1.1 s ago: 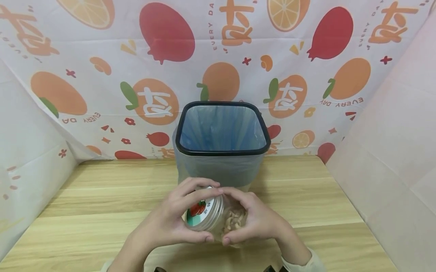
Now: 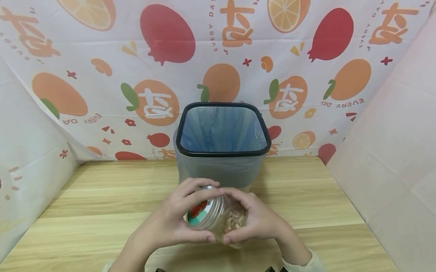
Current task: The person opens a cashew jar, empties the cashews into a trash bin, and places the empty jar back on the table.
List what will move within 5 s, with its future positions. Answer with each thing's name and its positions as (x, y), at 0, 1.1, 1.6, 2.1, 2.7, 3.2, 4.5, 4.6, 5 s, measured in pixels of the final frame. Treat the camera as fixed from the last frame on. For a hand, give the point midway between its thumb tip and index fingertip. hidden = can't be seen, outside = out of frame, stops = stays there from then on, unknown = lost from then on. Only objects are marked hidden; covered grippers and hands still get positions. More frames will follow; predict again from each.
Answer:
clear plastic jar: (228, 218) (226, 209) (225, 208) (226, 207) (227, 206) (228, 206) (231, 203) stops
round jar lid with label: (203, 208) (184, 198) (170, 188) (168, 188) (165, 189) (164, 191) (160, 192) stops
cashews: (235, 221) (236, 215) (236, 214) (237, 213) (239, 212) (240, 212) (242, 210) stops
left hand: (208, 217) (190, 201) (175, 190) (172, 185) (168, 185) (166, 191) (162, 192) stops
right hand: (208, 215) (209, 209) (211, 209) (212, 207) (214, 207) (214, 207) (217, 203) stops

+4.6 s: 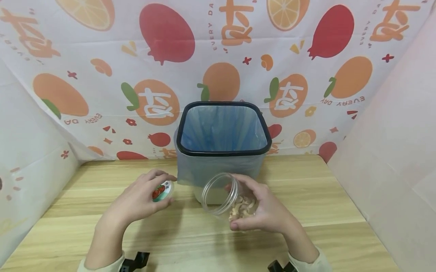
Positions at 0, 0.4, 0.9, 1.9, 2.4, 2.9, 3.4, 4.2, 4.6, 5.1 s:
clear plastic jar: (232, 201) (233, 200) (233, 199) (236, 199) (235, 199) (235, 199) (234, 200) (235, 198) (240, 192) (257, 185)
round jar lid with label: (160, 191) (160, 191) (156, 191) (155, 195) (155, 198) (156, 199) (157, 201) (153, 206) stops
cashews: (243, 208) (244, 207) (244, 207) (247, 206) (246, 207) (246, 207) (245, 207) (246, 206) (250, 201) (267, 196)
left hand: (163, 191) (163, 192) (158, 192) (154, 198) (152, 203) (154, 204) (154, 206) (157, 170) (171, 154) (189, 153)
right hand: (218, 201) (220, 200) (220, 200) (223, 199) (222, 200) (223, 199) (221, 200) (223, 198) (227, 193) (243, 185)

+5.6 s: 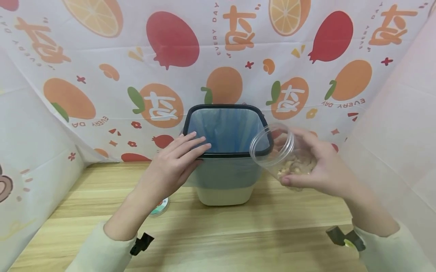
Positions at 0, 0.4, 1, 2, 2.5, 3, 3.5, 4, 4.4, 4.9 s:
clear plastic jar: (283, 156) (283, 137) (281, 127) (267, 119) (266, 120) (263, 120) (260, 119) (260, 117) stops
cashews: (294, 168) (296, 147) (295, 134) (273, 126) (269, 128) (262, 130) (260, 128) (260, 125) (261, 123) (246, 132)
right hand: (269, 157) (270, 135) (266, 125) (250, 120) (249, 121) (244, 121) stops

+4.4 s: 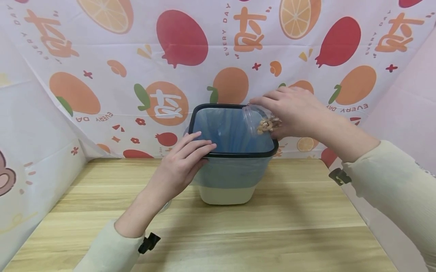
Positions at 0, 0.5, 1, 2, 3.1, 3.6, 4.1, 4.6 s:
clear plastic jar: (265, 119) (265, 117) (266, 117) (263, 115) (285, 119) (299, 127) (307, 141) (308, 156)
cashews: (268, 125) (253, 133) (265, 127) hidden hidden hidden hidden hidden
right hand: (250, 121) (250, 121) (252, 117) (249, 115) (267, 119) (286, 123) (297, 136) (298, 151)

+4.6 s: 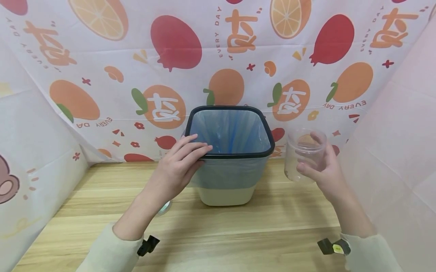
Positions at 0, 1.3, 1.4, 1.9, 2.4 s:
clear plastic jar: (305, 155) (290, 188) (290, 188) (286, 190) (285, 192)
right hand: (295, 150) (280, 179) (279, 179) (276, 182) (274, 186)

